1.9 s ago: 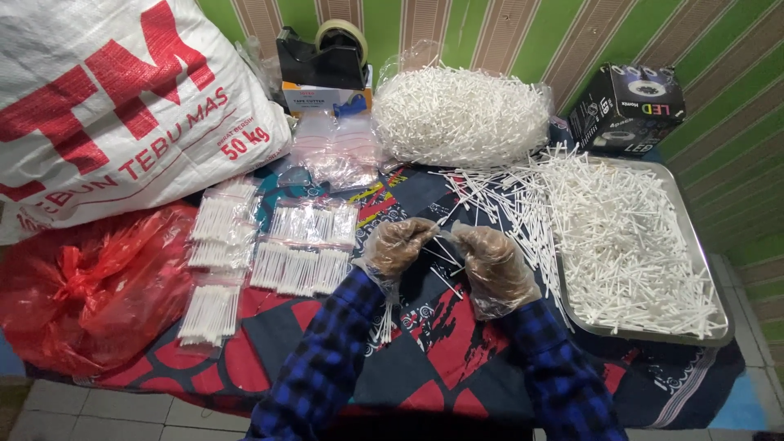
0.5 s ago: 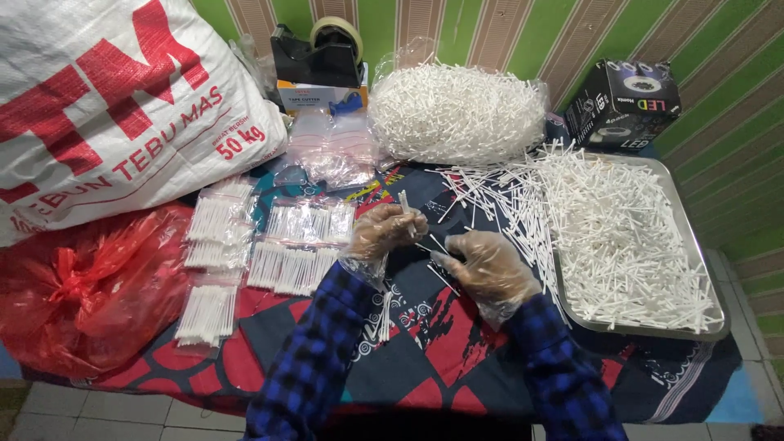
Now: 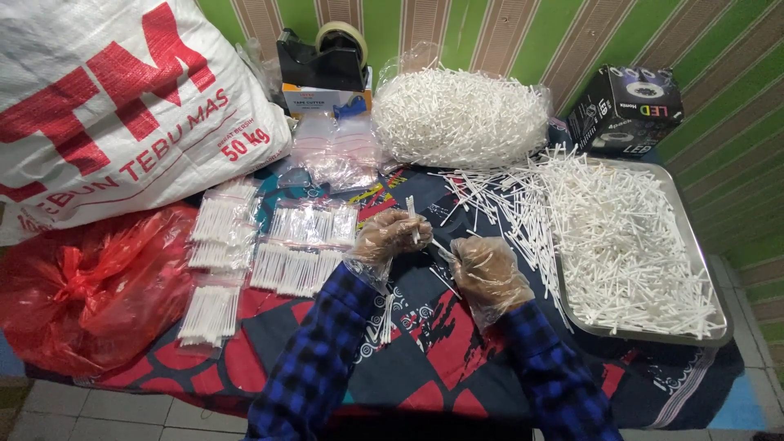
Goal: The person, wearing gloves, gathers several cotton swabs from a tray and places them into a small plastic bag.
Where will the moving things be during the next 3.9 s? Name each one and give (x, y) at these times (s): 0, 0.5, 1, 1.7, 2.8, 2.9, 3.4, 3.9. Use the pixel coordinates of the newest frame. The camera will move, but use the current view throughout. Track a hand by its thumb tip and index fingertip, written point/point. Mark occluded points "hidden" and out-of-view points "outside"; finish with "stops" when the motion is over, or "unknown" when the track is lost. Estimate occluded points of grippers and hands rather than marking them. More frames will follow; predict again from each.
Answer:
bunch of white cotton swabs: (413, 218) (411, 217) (427, 226) (424, 229) (432, 230) (436, 231) (442, 236) (435, 236)
left hand: (417, 220)/(418, 217) (417, 220)/(416, 217) (438, 231)/(432, 227) (442, 234)/(438, 223) (443, 239)/(441, 232) (443, 240)/(443, 236) (448, 244)/(447, 236) (440, 240)/(441, 231)
right hand: (449, 259)/(458, 260) (455, 250)/(456, 251) (438, 240)/(439, 240) (433, 249)/(432, 241) (456, 234)/(453, 227) (460, 228)/(455, 219) (450, 230)/(451, 213) (453, 229)/(453, 217)

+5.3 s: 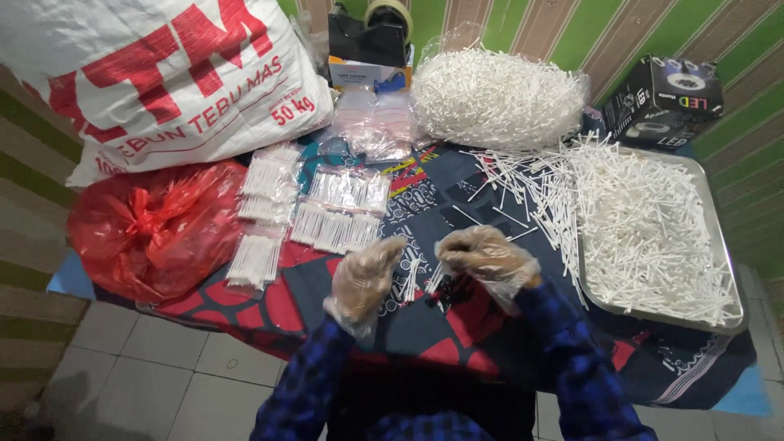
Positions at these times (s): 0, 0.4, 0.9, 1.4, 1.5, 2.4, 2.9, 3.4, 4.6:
bunch of white cotton swabs: (436, 277) (416, 279) (415, 281) (412, 282) (412, 283) (432, 287) stops
bunch of white cotton swabs: hidden hidden hidden hidden hidden hidden hidden (540, 196) (473, 198)
left hand: (394, 253)/(400, 241) (400, 299)/(406, 282) (401, 297)/(397, 275) (401, 295)/(399, 277) (402, 296)/(401, 279) (401, 277)/(409, 259) (448, 215)/(458, 199) (450, 214)/(468, 200) (495, 205)/(490, 207)
right hand: (442, 257)/(436, 252) (426, 265)/(419, 257) (422, 270)/(420, 252) (419, 263)/(421, 251) (418, 257)/(420, 247) (498, 242)/(491, 240) (507, 187)/(513, 183) (553, 203)/(533, 182) (464, 220)/(463, 213)

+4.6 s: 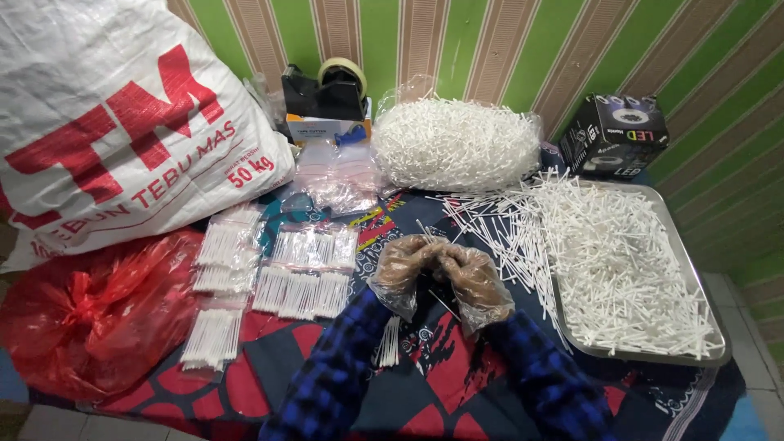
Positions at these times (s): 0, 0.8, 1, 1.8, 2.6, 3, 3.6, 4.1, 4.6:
bunch of white cotton swabs: (431, 239) (445, 263) (442, 256) (429, 242) (403, 234) (434, 250) (440, 257) (426, 250) (421, 248)
left hand: (452, 245)/(448, 247) (453, 271)/(453, 268) (459, 251)/(456, 251) (450, 242)/(445, 238) (416, 228)/(414, 221) (441, 247)/(441, 239) (446, 260)/(447, 252) (439, 249)/(437, 239) (434, 245)/(433, 239)
right hand: (426, 260)/(424, 253) (439, 251)/(435, 244) (462, 244)/(457, 240) (437, 260)/(438, 256) (439, 266)/(440, 261) (450, 246)/(444, 248) (452, 241)/(449, 230) (452, 252)/(449, 243) (458, 265)/(461, 269)

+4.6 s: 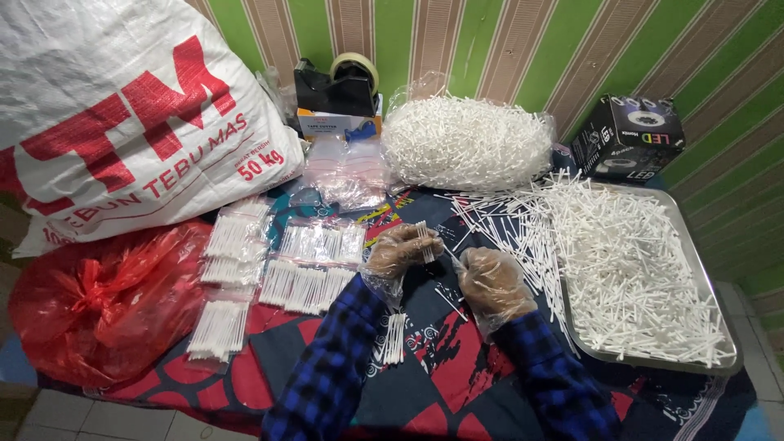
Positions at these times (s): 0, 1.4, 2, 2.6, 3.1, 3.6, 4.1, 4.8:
bunch of white cotton swabs: (425, 243) (432, 250) (439, 256) (429, 245) (437, 248) (435, 248) (420, 295) (407, 324)
left hand: (438, 240)/(437, 234) (441, 249)/(438, 238) (447, 259)/(447, 249) (443, 243)/(437, 237) (444, 251)/(443, 242) (423, 237)/(429, 233) (390, 294)/(396, 283) (382, 351)/(384, 334)
right hand: (462, 261)/(465, 265) (440, 260)/(438, 254) (447, 251)/(446, 251) (444, 253)/(442, 250) (449, 244)/(446, 242) (439, 276)/(440, 258) (406, 311)/(415, 299) (405, 353)/(413, 328)

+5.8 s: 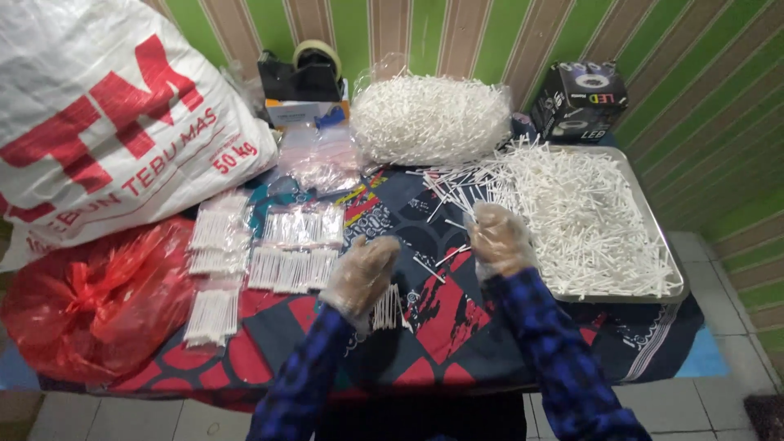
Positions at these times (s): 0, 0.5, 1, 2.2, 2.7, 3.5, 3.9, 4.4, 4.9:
bunch of white cotton swabs: hidden (486, 192) (490, 198) (408, 204) (405, 206) (383, 201) (395, 206) (400, 209) (412, 210)
left hand: (388, 255)/(397, 246) (404, 227)/(421, 218) (395, 213)/(406, 200) (424, 207)/(417, 201) (417, 206)/(414, 201) (388, 195)/(383, 186) (406, 199)/(399, 194) (413, 205)/(408, 197) (424, 210)/(420, 204)
right hand: (473, 213)/(479, 204) (518, 175)/(500, 191) (481, 205)/(490, 201) (408, 226)/(408, 227) (406, 227)/(405, 224) (426, 224)/(424, 219) (415, 223)/(413, 221) (412, 225)/(412, 226) (421, 228)/(419, 225)

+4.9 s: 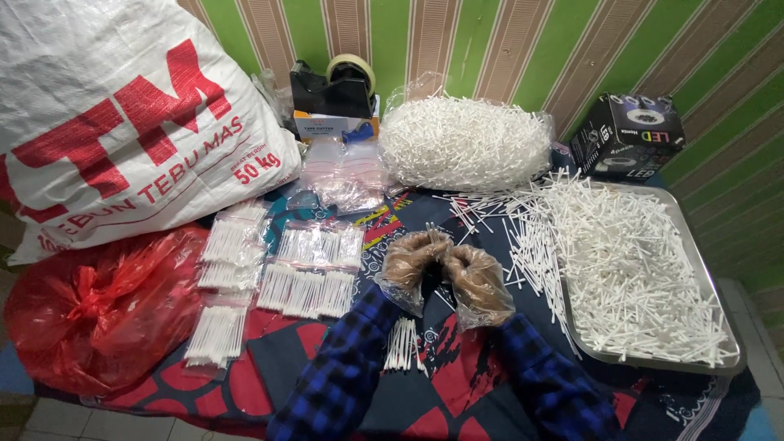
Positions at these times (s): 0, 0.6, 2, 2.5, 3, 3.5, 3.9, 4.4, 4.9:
bunch of white cotton swabs: (437, 239) (452, 250) (444, 247) (438, 235) (441, 242) (443, 245) (439, 248) stops
left hand: (451, 241)/(446, 233) (458, 258)/(458, 248) (442, 246)/(442, 245) (447, 240)/(442, 230) (452, 245)/(449, 237) (455, 250)/(456, 243) (454, 252)/(455, 250) (450, 259)/(452, 228) (435, 257)/(453, 233)
right hand: (445, 259)/(443, 255) (467, 236)/(468, 237) (446, 244)/(450, 246) (448, 248)/(452, 245) (443, 247)/(441, 241) (442, 242)/(445, 226) (437, 252)/(438, 233) (424, 250)/(429, 230) (426, 292)/(425, 286)

